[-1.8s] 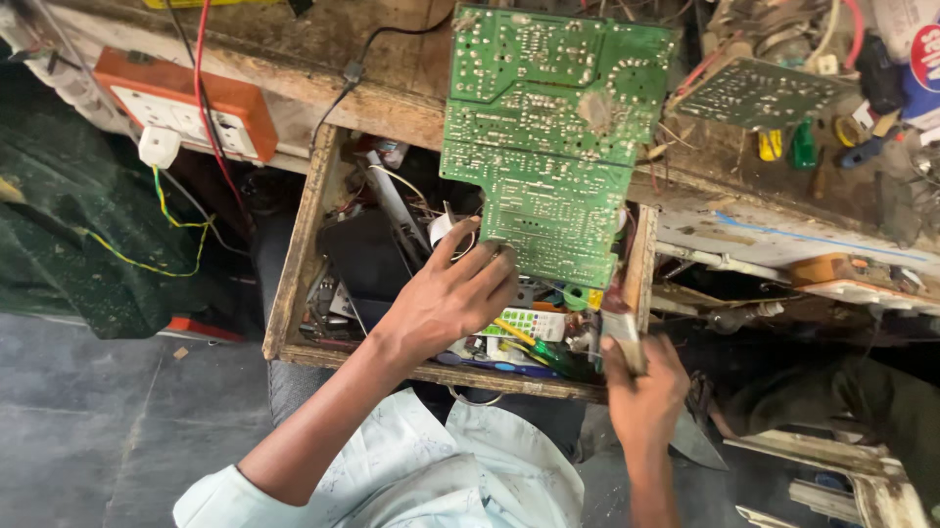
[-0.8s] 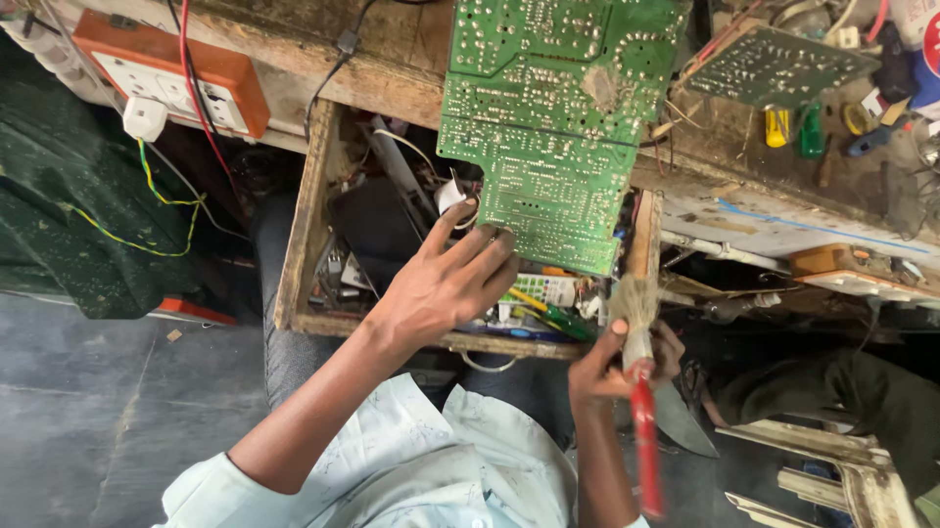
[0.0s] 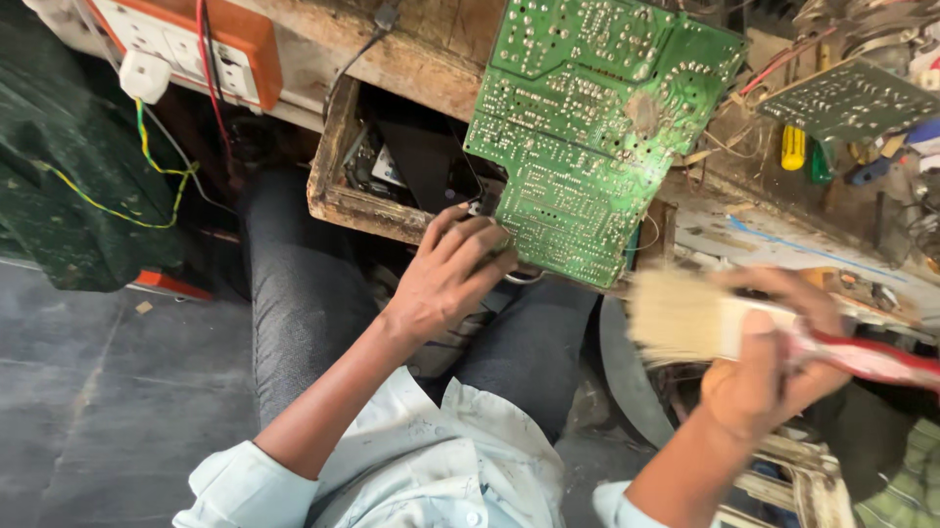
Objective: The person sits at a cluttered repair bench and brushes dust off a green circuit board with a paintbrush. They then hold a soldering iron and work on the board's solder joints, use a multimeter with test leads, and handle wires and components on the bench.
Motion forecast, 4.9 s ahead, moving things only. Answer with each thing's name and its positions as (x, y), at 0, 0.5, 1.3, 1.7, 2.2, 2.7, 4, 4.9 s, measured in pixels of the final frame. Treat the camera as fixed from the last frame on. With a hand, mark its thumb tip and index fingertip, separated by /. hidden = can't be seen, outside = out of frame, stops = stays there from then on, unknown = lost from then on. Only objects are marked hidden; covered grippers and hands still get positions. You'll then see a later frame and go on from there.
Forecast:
red-handled paintbrush: (778, 334) (657, 138) (559, 222) (603, 117) (555, 208) (556, 245) (646, 249) (646, 249)
large green circuit board: (595, 135) (581, 130) (589, 122) (570, 126) (587, 122) (590, 113) (587, 131) (587, 131)
left hand: (491, 278)/(512, 252) (499, 268)/(498, 246) (488, 273)/(491, 255) (494, 270)/(493, 252) (494, 267)/(490, 253) (491, 267)/(490, 256) (293, 143)/(282, 122) (451, 236)/(440, 224)
right hand: (742, 311)/(751, 283) (599, 123)/(609, 112) (542, 198)/(549, 204) (560, 142)/(555, 146) (554, 216)/(546, 203) (549, 268)/(536, 272) (845, 175)/(858, 182) unknown

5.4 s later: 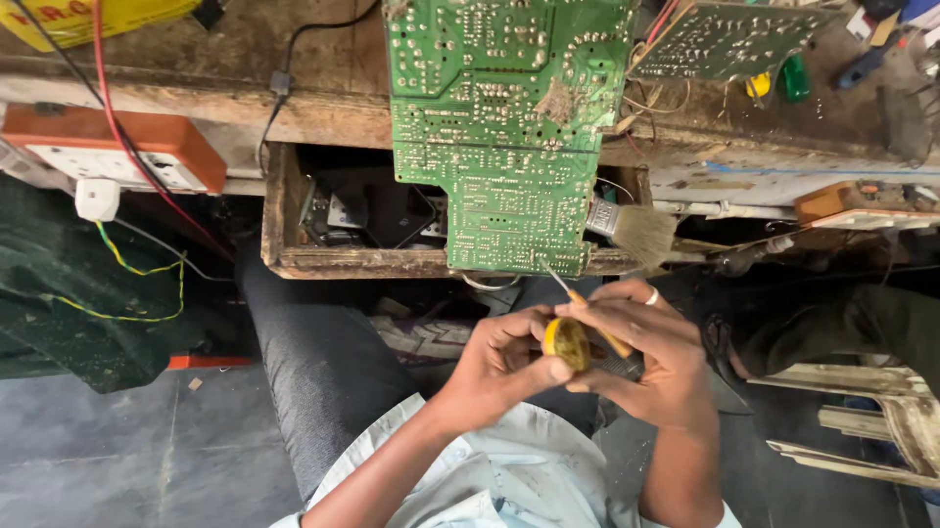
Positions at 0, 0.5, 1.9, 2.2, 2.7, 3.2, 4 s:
small yellow flux tin: (567, 346) (497, 291) (494, 294) (497, 293) (497, 293) (488, 283) (489, 283)
thin orange-handled screwdriver: (585, 307) (597, 311) (535, 302) (539, 301) (541, 294) (594, 243) (540, 168)
left hand: (566, 366)/(564, 356) (464, 298)/(498, 255) (448, 283)/(517, 261) (449, 282)/(519, 264) (450, 284)/(517, 262) (450, 276)/(501, 251) (456, 281)/(503, 255)
right hand: (572, 383)/(585, 300) (595, 310)/(603, 290) (537, 312)/(558, 292) (540, 310)/(560, 291) (544, 303)/(567, 284) (583, 255)/(603, 232) (557, 196)/(557, 182)

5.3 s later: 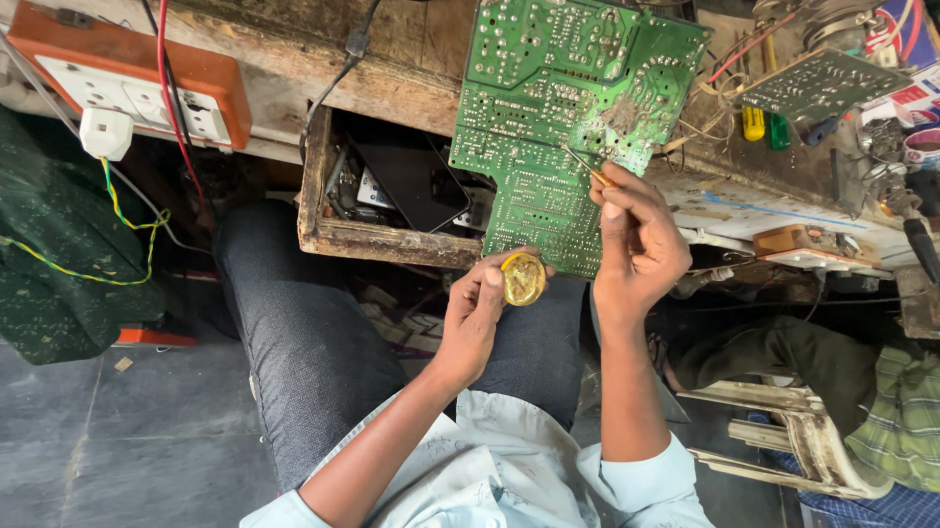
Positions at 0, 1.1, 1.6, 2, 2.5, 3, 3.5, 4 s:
right hand: (607, 200)/(607, 186) (600, 213)/(598, 191) (605, 208)/(606, 186) (610, 197)/(614, 173) (632, 183)/(619, 171) (625, 181)/(616, 168) (632, 182)/(619, 173) (635, 175)/(620, 173)

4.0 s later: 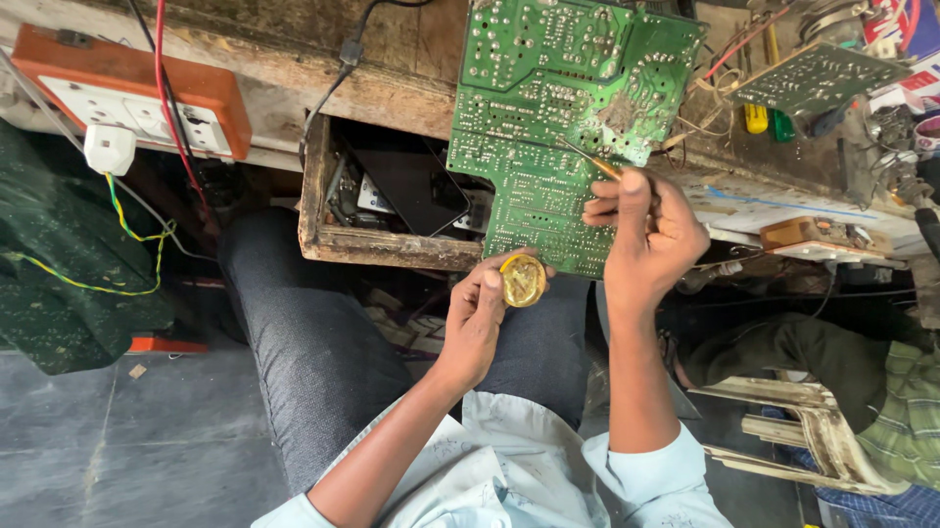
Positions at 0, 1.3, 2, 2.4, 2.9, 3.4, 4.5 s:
thin orange-handled screwdriver: (602, 166) (597, 178) (603, 173) (594, 178) (584, 185) (602, 197) (620, 168)
right hand: (633, 174)/(618, 172) (612, 198)/(615, 178) (617, 192)/(619, 173) (612, 197)/(612, 180) (593, 207)/(603, 191) (604, 220)/(615, 212) (632, 189)/(639, 173)

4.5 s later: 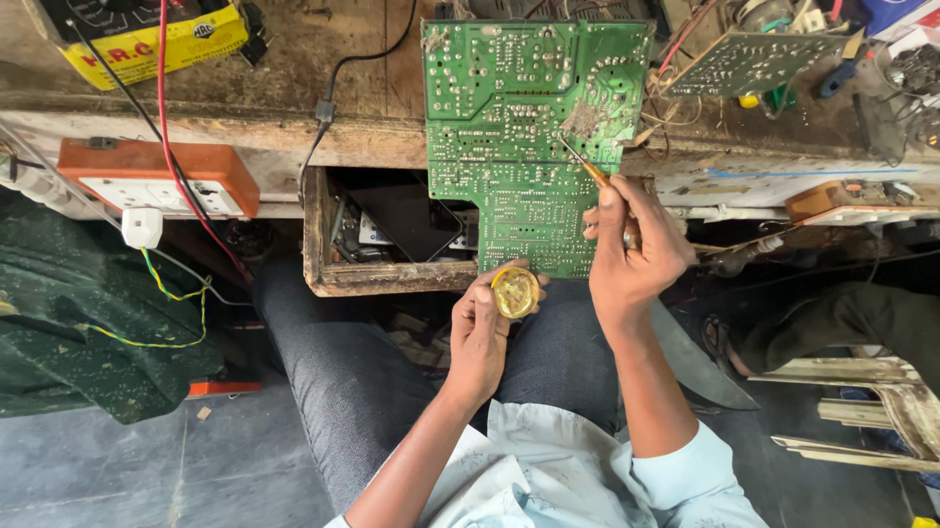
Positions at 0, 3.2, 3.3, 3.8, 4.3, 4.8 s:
large green circuit board: (535, 147) (585, 176) stops
small yellow flux tin: (514, 292) hidden hidden (373, 18) stops
black-handled soldering iron: hidden outside outside outside (914, 199) (844, 221)
left hand: (483, 285)/(521, 263) outside outside (500, 254)/(486, 220) (509, 257)/(493, 241) (511, 256)/(495, 241)
right hand: (608, 190)/(613, 174) (682, 272)/(689, 271) (681, 272)/(687, 271) outside outside (890, 223)/(869, 215)

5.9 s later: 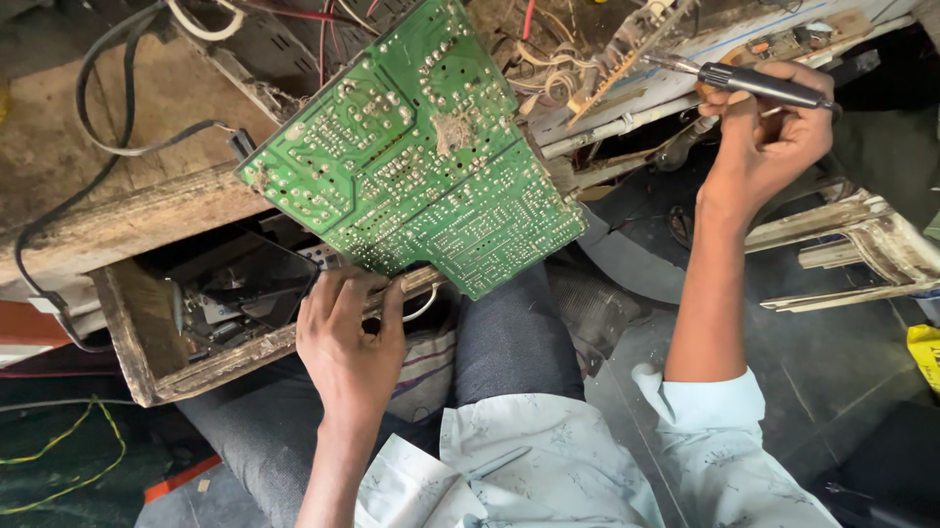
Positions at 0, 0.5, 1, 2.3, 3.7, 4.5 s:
black-handled soldering iron: (727, 76) (732, 69) (622, 227) (532, 270) stops
right hand: (736, 77)/(762, 78) (753, 75)/(769, 70) (675, 255)/(706, 227) (578, 280)/(594, 250) (581, 277)/(597, 246) (575, 279)/(589, 249)

